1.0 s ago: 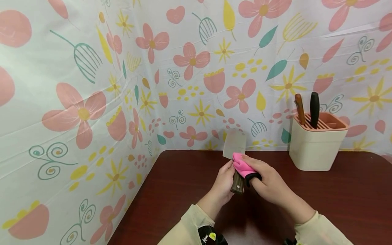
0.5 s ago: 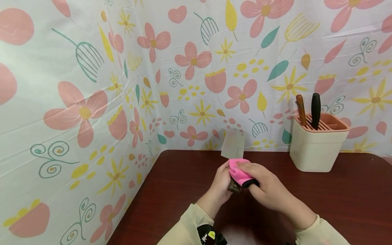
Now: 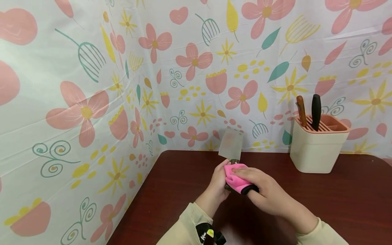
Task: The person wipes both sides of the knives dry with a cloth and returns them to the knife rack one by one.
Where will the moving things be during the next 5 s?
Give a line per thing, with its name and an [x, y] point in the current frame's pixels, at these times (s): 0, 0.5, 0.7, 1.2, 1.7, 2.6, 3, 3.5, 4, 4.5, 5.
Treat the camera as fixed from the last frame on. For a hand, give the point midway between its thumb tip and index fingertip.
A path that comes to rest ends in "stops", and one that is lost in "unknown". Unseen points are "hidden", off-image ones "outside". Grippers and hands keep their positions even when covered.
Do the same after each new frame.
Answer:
steel cleaver with dark wooden handle: [232, 155] [230, 155] [229, 154] [230, 156] [232, 158] [235, 156] [234, 157] [239, 152] [262, 134] [290, 114] [319, 103]
pink cloth with black trim: [238, 179] [235, 186] [234, 188] [235, 193] [248, 193] [329, 213] [333, 215] [345, 225] stops
left hand: [239, 160] [235, 160] [236, 159] [240, 171] [242, 171] [233, 162] [229, 157] [229, 144] [252, 113] [287, 81] [313, 65]
right hand: [245, 180] [242, 187] [241, 189] [243, 191] [256, 190] [330, 214] [329, 217] [340, 199] unknown

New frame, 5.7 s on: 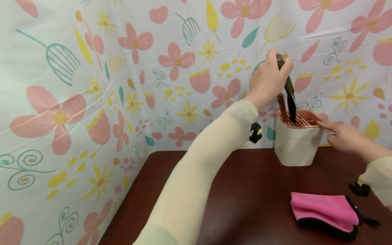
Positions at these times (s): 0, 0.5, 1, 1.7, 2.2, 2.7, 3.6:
steel cleaver with dark wooden handle: [293, 95] [295, 93] [294, 91] [296, 90] [301, 101] [304, 109] [308, 102]
left hand: [291, 60] [296, 56] [297, 57] [301, 62] [308, 74] [316, 84] [316, 103]

